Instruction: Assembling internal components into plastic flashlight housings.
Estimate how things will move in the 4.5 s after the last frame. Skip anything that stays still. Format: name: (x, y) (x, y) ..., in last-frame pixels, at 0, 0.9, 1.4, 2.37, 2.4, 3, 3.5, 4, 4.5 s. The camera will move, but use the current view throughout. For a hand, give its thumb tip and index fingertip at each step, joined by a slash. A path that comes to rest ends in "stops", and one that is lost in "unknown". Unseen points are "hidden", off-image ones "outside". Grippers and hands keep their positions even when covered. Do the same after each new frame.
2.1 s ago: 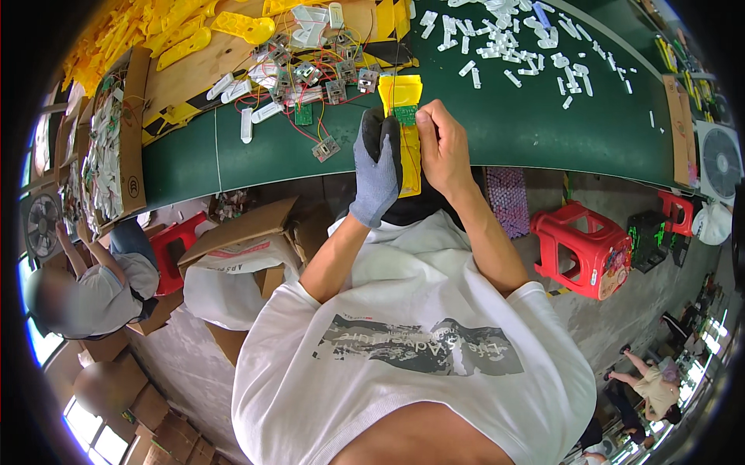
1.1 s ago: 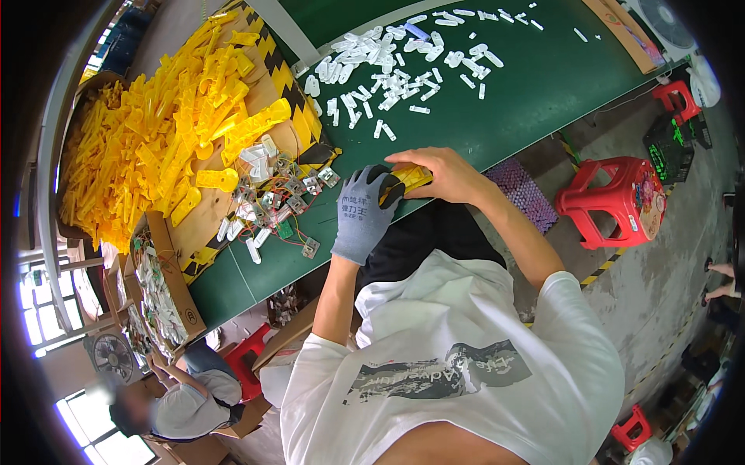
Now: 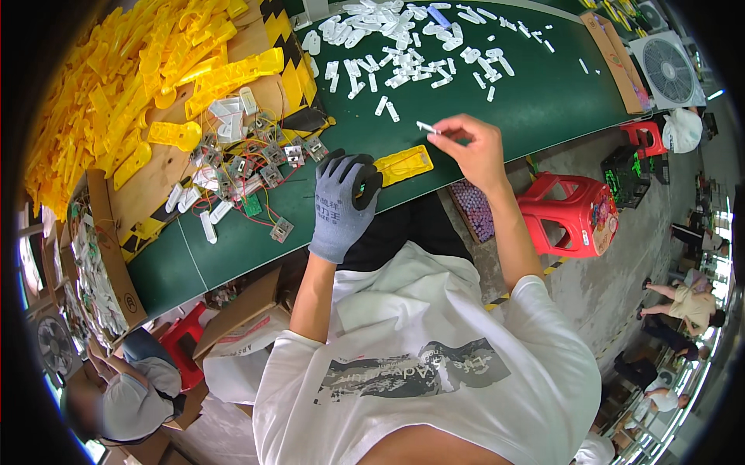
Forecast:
yellow flashlight housing: (385, 170) (389, 172) (387, 173) (389, 166) (391, 165) (385, 177) (348, 200) (351, 195) (352, 195)
green circuit board with wires: hidden hidden hidden hidden hidden (367, 178) (340, 184) (342, 175) (343, 174)
small white plastic strip: (426, 128) (431, 162) (424, 160) hidden hidden hidden hidden hidden hidden
purple cylindrical battery: (439, 17) (439, 17) (439, 17) (404, 168) (405, 170) (396, 171) (353, 211) hidden hidden
left hand: (373, 182)/(370, 168) (376, 183)/(375, 173) (373, 191)/(371, 175) (380, 186)/(376, 171) (379, 187)/(375, 172) (379, 189)/(369, 152) (361, 208)/(318, 177) (344, 185)/(337, 164) (344, 177)/(337, 159)
right hand: (434, 135)/(436, 125) (427, 152)/(428, 148) (424, 163)/(418, 146) (421, 152)/(420, 138) (416, 164)/(415, 150) (410, 177)/(397, 168) (376, 249)/(373, 213) (371, 32)/(363, 20) (343, 57)/(354, 48)

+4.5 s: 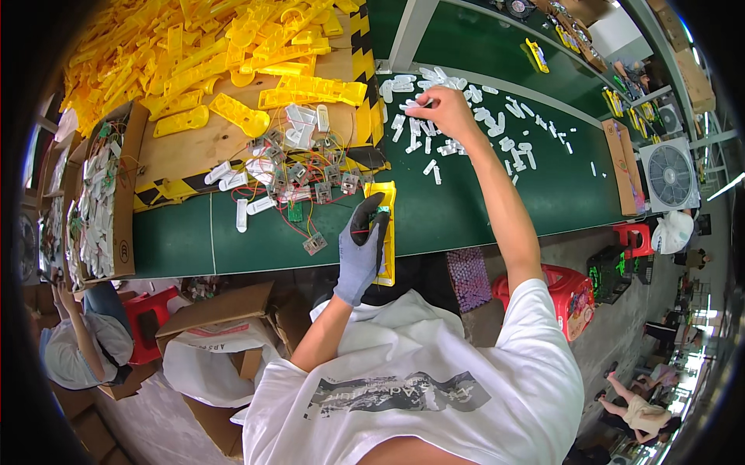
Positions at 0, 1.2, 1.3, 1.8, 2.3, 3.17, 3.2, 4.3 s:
yellow flashlight housing: (384, 234) (389, 228) (391, 229) (392, 231) (386, 230) (380, 214) (383, 213) (431, 41)
small white plastic piece: (413, 106) (398, 224) (411, 222) (401, 213) (395, 211) hidden hidden hidden
left hand: (383, 216)/(380, 198) (385, 214)/(379, 194) (386, 214)/(378, 194) (389, 222)/(385, 202) (388, 223)/(383, 206) (384, 210)/(385, 194) (383, 211)/(384, 195) (462, 33)/(451, 22)
right hand: (410, 112)/(420, 108) (402, 224)/(398, 222) (404, 229)/(402, 218) (403, 228)/(399, 199) (397, 231)/(393, 206) (399, 217)/(394, 198) (400, 218)/(396, 199) (486, 212)/(483, 202)

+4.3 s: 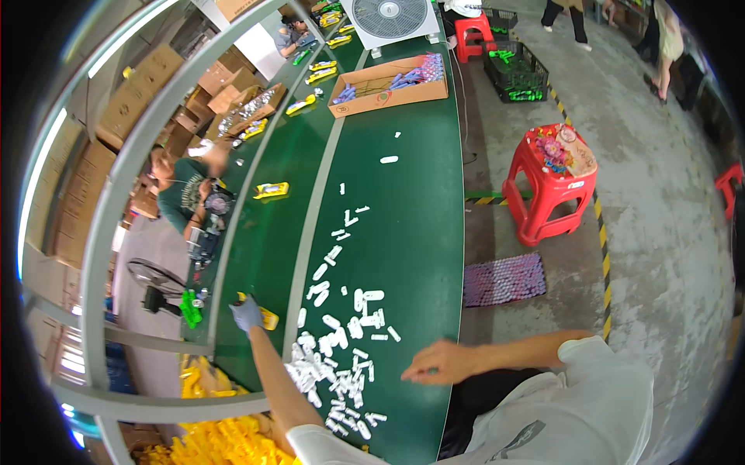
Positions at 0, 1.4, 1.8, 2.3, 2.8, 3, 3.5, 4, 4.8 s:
yellow flashlight housing: (261, 314) (237, 288) stops
shallow cardboard battery box: (390, 86) (376, 143) (383, 173) (383, 184) stops
bunch of purple batteries: hidden (422, 122) (437, 179) (422, 202) (402, 178) (348, 221) (360, 301) stops
bunch of purple batteries: hidden (393, 134) (406, 167) (381, 193) (381, 193) (381, 193) (381, 193) (380, 195) (325, 235)
left hand: (249, 292)/(239, 297) (269, 278)/(267, 275) (453, 410)/(445, 395) (446, 428)/(437, 421) (448, 420)/(440, 417) (447, 421)/(439, 416) (449, 417)/(441, 414) (450, 415)/(442, 411) (454, 413)/(444, 409)
right hand: (417, 375)/(407, 373) (392, 157)/(403, 148) (361, 207)/(364, 198) (396, 189)/(410, 178) (371, 129)/(384, 144) (308, 157)/(326, 176) (340, 268)/(347, 259) (390, 209)/(408, 202) (289, 210)/(306, 213)

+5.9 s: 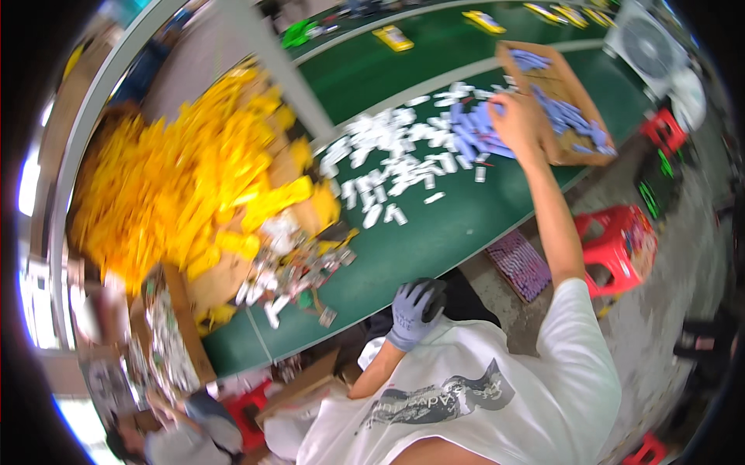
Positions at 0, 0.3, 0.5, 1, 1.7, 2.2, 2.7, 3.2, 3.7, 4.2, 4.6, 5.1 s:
yellow flashlight housing: hidden (280, 200) (280, 200) (264, 205) (344, 315) (335, 294) (343, 290) (342, 287) (360, 278) (365, 283) (320, 260) (380, 266)
green circuit board with wires: hidden hidden hidden hidden (431, 232) hidden hidden hidden hidden hidden (447, 290) (411, 258)
white oval light module: hidden hidden hidden hidden (367, 252) (377, 242) (384, 270) (392, 274) (382, 261) (391, 266) hidden hidden
left hand: (438, 302)/(439, 285) (350, 287)/(335, 264) (288, 217)/(276, 188) (265, 206)/(255, 194) (358, 327)/(353, 302) (347, 289)/(337, 282) (360, 285)/(338, 278) (366, 277)/(367, 255) (383, 284)/(364, 269) (390, 280)/(359, 262) (343, 261)/(314, 246) (374, 268)/(371, 243)
right hand: (490, 106)/(494, 104) (440, 193)/(443, 193) (416, 232)/(417, 232) (397, 239)/(398, 236) (427, 240)/(425, 226) (386, 249)/(391, 240) (391, 270)/(392, 262) (394, 275)/(392, 252) (409, 291)/(413, 272) (420, 283)/(428, 278) (445, 302)/(438, 277) (401, 253)/(408, 253)

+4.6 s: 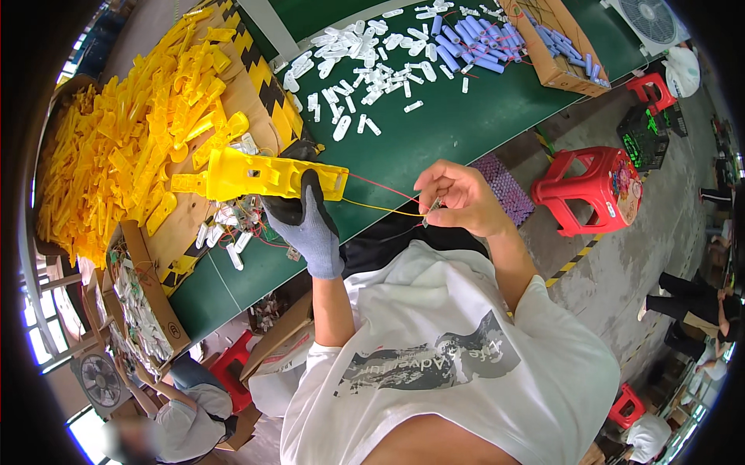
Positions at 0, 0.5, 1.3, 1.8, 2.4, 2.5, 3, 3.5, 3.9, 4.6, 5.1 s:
yellow flashlight housing: (276, 178) (354, 180) (376, 183) (373, 187) (371, 188) (371, 189) (365, 187) (361, 181) (376, 167) (396, 173) (389, 181)
green circuit board with wires: (432, 207) (386, 172) (368, 166) (365, 169) (363, 173) (363, 173) (356, 171) (348, 173) (354, 163) hidden hidden
left hand: (305, 180)/(272, 166) (343, 187)/(339, 160) (362, 181)/(367, 167) (360, 179)/(367, 180) (355, 183)/(360, 174) (355, 182)/(361, 175) (350, 181)/(355, 171) (343, 175)/(342, 166) (333, 200)/(296, 202) (392, 186)/(393, 173) (384, 192)/(381, 179)
right hand: (431, 221)/(421, 191) (375, 165)/(383, 166) (363, 151)/(390, 161) (371, 160)/(387, 168) (375, 167)/(384, 175) (377, 170)/(385, 174) (378, 165)/(375, 168) (387, 205)/(381, 169) (397, 185)/(404, 159) (412, 186)/(410, 158) (416, 159)/(415, 141)

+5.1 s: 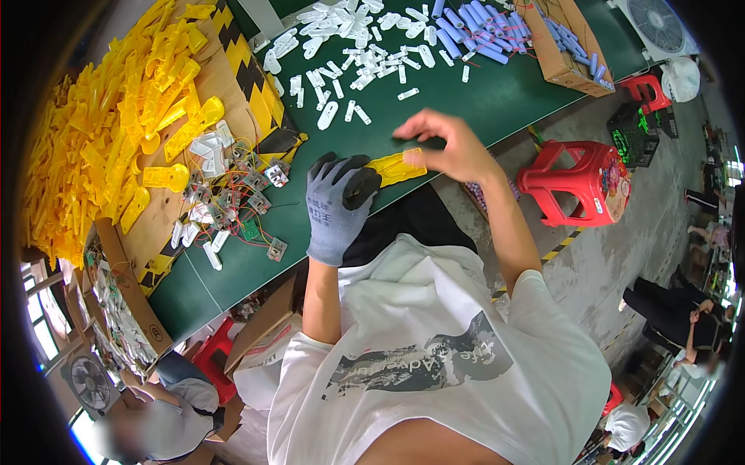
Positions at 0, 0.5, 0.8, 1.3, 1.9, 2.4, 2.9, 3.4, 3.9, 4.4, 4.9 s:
yellow flashlight housing: (380, 173) (381, 166) (381, 164) (370, 170) (369, 169) (370, 169) (364, 173) (362, 174) (317, 205) (331, 197) (333, 193)
green circuit board with wires: hidden (359, 183) (361, 180) (342, 188) (345, 185) (346, 184) (346, 185) (348, 177) (308, 195) (317, 178) (320, 173)
small white plastic strip: (407, 94) (407, 107) (421, 149) (409, 157) (409, 154) (409, 153) hidden hidden hidden hidden hidden
purple cylindrical battery: (448, 43) (448, 43) (448, 43) (448, 43) (439, 38) (419, 115) (378, 167) (376, 169) (352, 196) (328, 224) (334, 224)
small white plastic piece: hidden hidden hidden hidden hidden hidden hidden hidden hidden (337, 115) (351, 193)
left hand: (373, 185)/(371, 171) (371, 179)/(370, 165) (373, 179)/(371, 164) (356, 181)/(356, 169) (359, 179)/(356, 168) (360, 179)/(357, 168) (361, 182)/(358, 173) (338, 200)/(327, 179) (340, 198)/(279, 175) (315, 179)/(312, 165) (324, 175)/(319, 163)
right hand: (409, 150)/(408, 130) (418, 102)/(423, 100) (431, 160)/(433, 157) (420, 128)/(416, 113) (444, 54)/(447, 51) (425, 126)/(417, 109) (391, 170)/(383, 157) (395, 177)/(377, 155) (365, 252)/(350, 219) (344, 116)/(345, 106) (353, 183)/(353, 187)

